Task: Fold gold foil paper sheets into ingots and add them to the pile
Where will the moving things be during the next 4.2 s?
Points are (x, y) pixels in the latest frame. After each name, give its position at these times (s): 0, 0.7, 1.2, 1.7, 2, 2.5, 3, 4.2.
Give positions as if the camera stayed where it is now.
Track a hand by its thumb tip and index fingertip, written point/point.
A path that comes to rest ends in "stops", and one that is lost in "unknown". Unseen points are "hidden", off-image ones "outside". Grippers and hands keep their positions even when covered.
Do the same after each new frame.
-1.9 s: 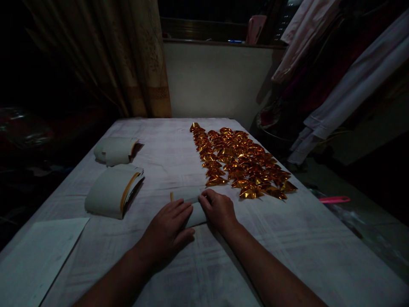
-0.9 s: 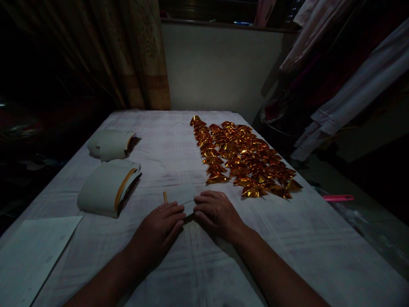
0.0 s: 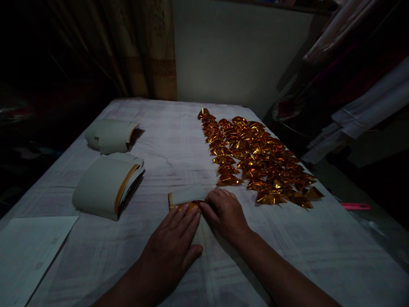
left hand: (198, 242)/(202, 216) (200, 245)/(203, 213) (199, 245)/(201, 214) (199, 243)/(201, 212) (201, 242)/(201, 213) (187, 246)/(191, 216) (172, 249)/(177, 220) (174, 225)/(182, 215)
right hand: (201, 201)/(206, 208) (200, 200)/(206, 206) (203, 198)/(205, 199) (202, 203)/(204, 200) (206, 203)/(207, 200) (203, 204)/(207, 200) (204, 205)/(202, 195) (196, 244)/(199, 209)

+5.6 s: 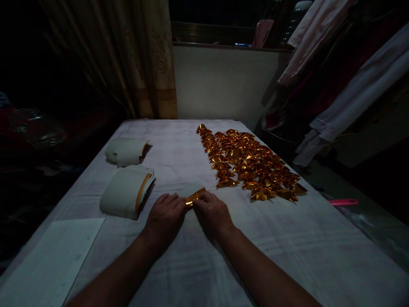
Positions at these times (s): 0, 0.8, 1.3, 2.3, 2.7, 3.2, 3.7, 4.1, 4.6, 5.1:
gold foil paper sheet with grey backing: (192, 196) (192, 197) (191, 195) (189, 195) (190, 197) (190, 197) (190, 196) (193, 198) (201, 200) (201, 200)
left hand: (184, 206)/(186, 206) (183, 206)/(182, 208) (182, 204)/(181, 207) (182, 203)/(180, 206) (180, 203)/(179, 205) (183, 202)/(181, 202) (178, 200)/(180, 201) (191, 213)/(195, 212) (194, 214)/(197, 206) (195, 209)/(196, 210)
right hand: (196, 205)/(193, 206) (190, 207)/(189, 209) (192, 204)/(192, 207) (189, 203)/(193, 204) (194, 206)/(197, 205) (194, 205)/(197, 205) (197, 205)/(197, 205) (199, 205)/(197, 204) (219, 212)/(208, 199) (211, 213)/(204, 203)

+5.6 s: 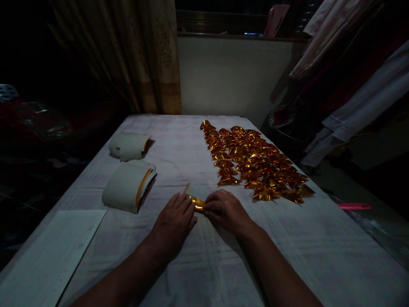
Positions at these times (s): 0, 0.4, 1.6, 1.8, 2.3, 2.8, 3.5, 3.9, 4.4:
gold foil paper sheet with grey backing: (199, 200) (199, 200) (196, 199) (195, 199) (193, 194) (192, 193) (194, 197) stops
left hand: (194, 215)/(197, 206) (194, 224)/(201, 209) (193, 209)/(196, 206) (193, 208)/(196, 206) (194, 206)/(194, 206) (193, 205)/(193, 205) (193, 207)/(195, 210) (192, 210)/(202, 202) (193, 211)/(198, 209)
right hand: (205, 212)/(202, 210) (207, 210)/(205, 209) (201, 214)/(199, 203) (200, 211)/(198, 204) (198, 208)/(194, 205) (205, 206)/(196, 196) (202, 203)/(202, 204) (202, 202)/(202, 204) (200, 210)/(199, 209)

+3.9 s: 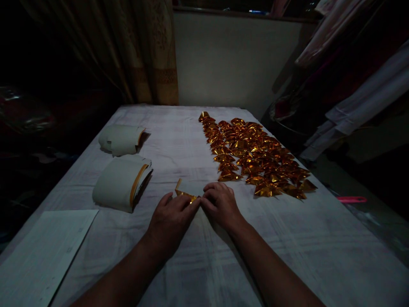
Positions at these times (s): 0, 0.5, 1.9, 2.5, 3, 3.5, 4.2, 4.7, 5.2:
left hand: (191, 209)/(201, 201) (192, 210)/(197, 208) (190, 211)/(198, 203) (190, 211)/(199, 204) (189, 212)/(198, 205) (193, 216)/(201, 206) (187, 221)/(195, 211) (188, 220)/(197, 211) (187, 215)/(194, 212)
right hand: (201, 199)/(201, 202) (199, 208)/(198, 207) (203, 200)/(202, 201) (204, 201)/(201, 202) (200, 201)/(200, 202) (206, 200)/(201, 201) (205, 199)/(201, 200) (197, 201)/(197, 199) (200, 201)/(198, 201)

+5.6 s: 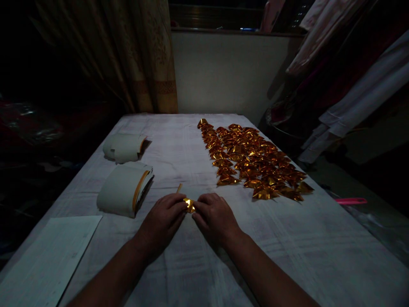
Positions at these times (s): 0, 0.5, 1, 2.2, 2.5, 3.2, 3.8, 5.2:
left hand: (183, 212)/(189, 204) (182, 209)/(184, 203) (183, 214)/(184, 206) (181, 204)/(180, 203) (180, 204)/(182, 202) (187, 221)/(192, 205) (189, 227)/(184, 208) (182, 204)/(183, 194)
right hand: (195, 214)/(191, 207) (194, 215)/(193, 209) (193, 211)/(194, 208) (201, 200)/(201, 201) (201, 199)/(201, 201) (190, 218)/(188, 198) (192, 218)/(195, 195) (201, 205)/(195, 197)

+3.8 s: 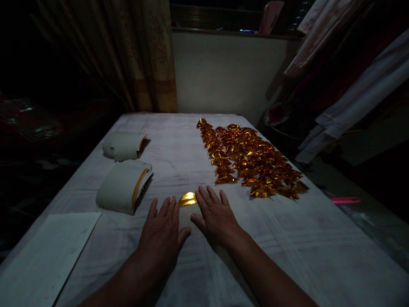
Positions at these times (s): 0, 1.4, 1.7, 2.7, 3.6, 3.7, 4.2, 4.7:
left hand: (188, 225)/(183, 206) (181, 202)/(182, 193) (181, 202)/(182, 197) (181, 201)/(184, 199) (183, 203)/(187, 197) (184, 203)/(188, 200) (180, 203)/(187, 201) (189, 209)/(188, 195)
right hand: (191, 215)/(194, 193) (200, 203)/(194, 195) (196, 202)/(195, 190) (195, 204)/(194, 193) (206, 199)/(199, 193) (207, 199)/(200, 193) (204, 200)/(200, 199) (202, 209)/(193, 203)

